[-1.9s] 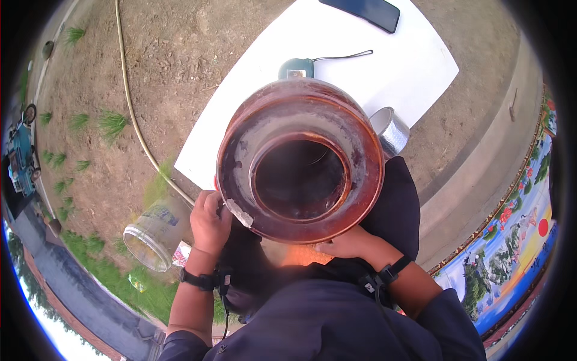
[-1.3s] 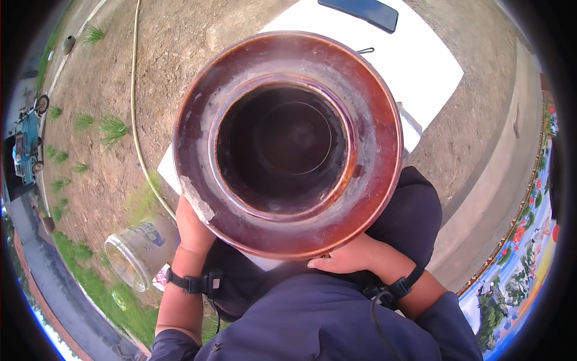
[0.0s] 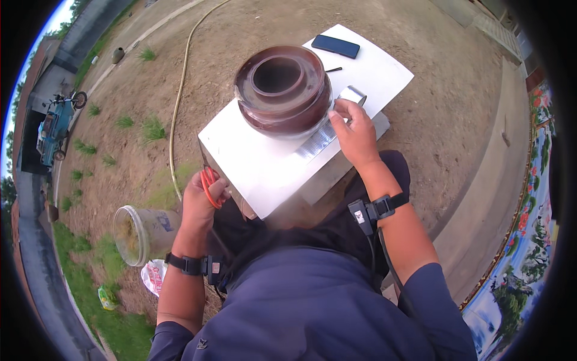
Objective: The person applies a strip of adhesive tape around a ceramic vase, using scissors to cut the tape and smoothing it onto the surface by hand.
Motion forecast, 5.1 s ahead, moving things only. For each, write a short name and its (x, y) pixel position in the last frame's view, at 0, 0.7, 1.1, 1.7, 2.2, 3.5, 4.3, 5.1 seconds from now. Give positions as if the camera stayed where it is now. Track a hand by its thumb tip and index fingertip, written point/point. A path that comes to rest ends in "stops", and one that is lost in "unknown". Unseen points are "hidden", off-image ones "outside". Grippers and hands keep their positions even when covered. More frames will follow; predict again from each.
brown glazed ceramic vase: (282, 90) (279, 99) (276, 100) (273, 105) (277, 120) (293, 134) (279, 117) (281, 119)
orange-handled scissors: (209, 183) (202, 90) (193, 88) (192, 100) (186, 114) hidden hidden hidden
roll of silver foil tape: (350, 101) (260, 154) stops
left hand: (223, 177)/(219, 176) (221, 93)/(213, 91) (208, 99)/(205, 92) (202, 106)/(207, 100) (208, 150)/(208, 149) unknown
right hand: (330, 111)/(336, 101) (320, 93)/(325, 71) (311, 99)/(321, 72) (312, 106)/(321, 74) (323, 107)/(328, 77) (335, 87)/(373, 101) (327, 107)/(328, 80) (308, 131)/(327, 84)

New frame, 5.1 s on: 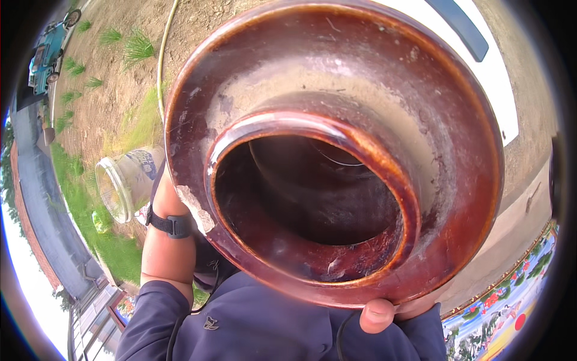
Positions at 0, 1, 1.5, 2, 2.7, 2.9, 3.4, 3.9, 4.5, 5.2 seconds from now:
brown glazed ceramic vase: (334, 158) (366, 112) (390, 88) (338, 127) (381, 85) (389, 75) (391, 67) (403, 66) (403, 63) (397, 65)
orange-handled scissors: hidden (248, 113) (282, 82) (240, 68) (225, 70) (226, 69) (230, 69) (232, 68) (231, 66) (227, 65)
right hand: (372, 317)/(474, 218) (470, 205)/(477, 100) (492, 131)/(482, 86) (369, 170)/(431, 90) (409, 75)/(452, 29) (435, 47)/(456, 11) (442, 18)/outside (462, 15)/(456, 6) (460, 12)/(457, 4) (455, 13)/(453, 3)

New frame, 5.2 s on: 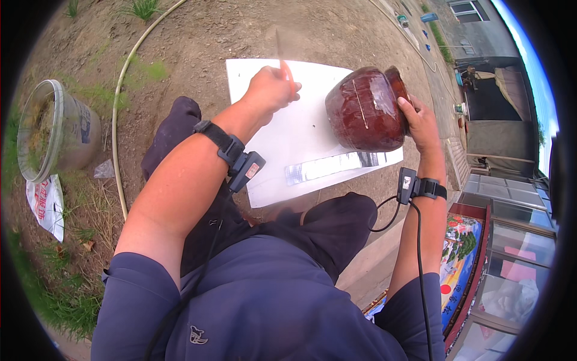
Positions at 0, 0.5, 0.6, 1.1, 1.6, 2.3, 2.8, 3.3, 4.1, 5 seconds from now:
orange-handled scissors: (284, 68) (283, 67) (282, 67) (282, 66) (282, 67) (281, 67) (280, 66) (280, 67) (278, 66) (275, 90)
left hand: (302, 83)/(289, 77) (301, 84)/(288, 78) (300, 84)/(287, 78) (301, 82)/(288, 77) (300, 82)/(287, 77) (300, 81)/(287, 78) (299, 82)/(286, 77) (299, 82)/(285, 77) (297, 81)/(284, 77) (261, 103)/(255, 91)

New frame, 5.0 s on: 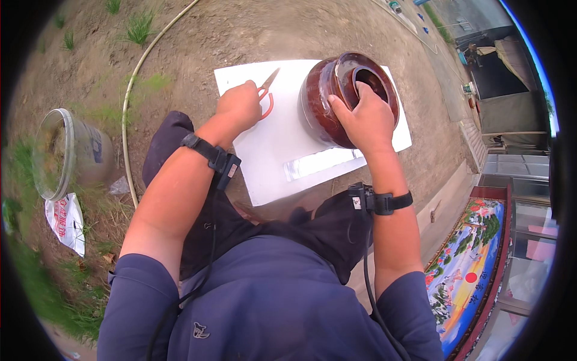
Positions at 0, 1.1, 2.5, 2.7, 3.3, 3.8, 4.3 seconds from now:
brown glazed ceramic vase: (347, 99) (353, 110) stops
orange-handled scissors: (265, 91) (256, 112) (262, 183) (273, 171) (285, 160) (290, 165) (261, 206)
roll of silver foil tape: (329, 160) (329, 160) (402, 168) (405, 171) (407, 168) stops
left hand: (253, 106)/(247, 95) (243, 125)/(238, 114) (261, 201)/(254, 186) (278, 186)/(270, 176) (295, 171)/(288, 168) (299, 178)/(291, 171) (260, 222)/(254, 201)
right hand: (334, 97)/(357, 89) (341, 172)/(341, 160) (304, 174)/(304, 171) (307, 178)/(307, 175) (302, 187)/(306, 183) (304, 182)/(299, 183) (302, 186)/(299, 181)

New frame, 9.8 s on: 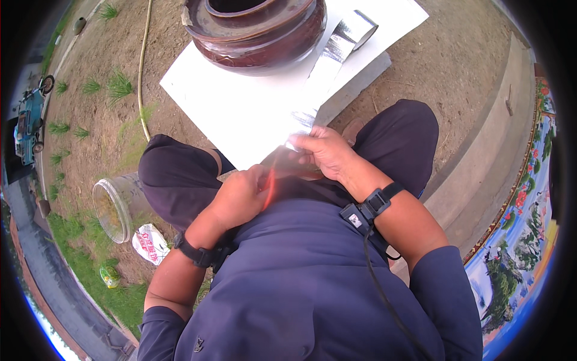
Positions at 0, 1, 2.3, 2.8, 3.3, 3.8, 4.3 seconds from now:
right hand: (292, 134)/(288, 135) (294, 131)/(290, 131) (295, 128)/(292, 128) (293, 130)/(286, 128) (298, 124)/(293, 125) (294, 127)/(287, 126) (292, 129)/(287, 128)

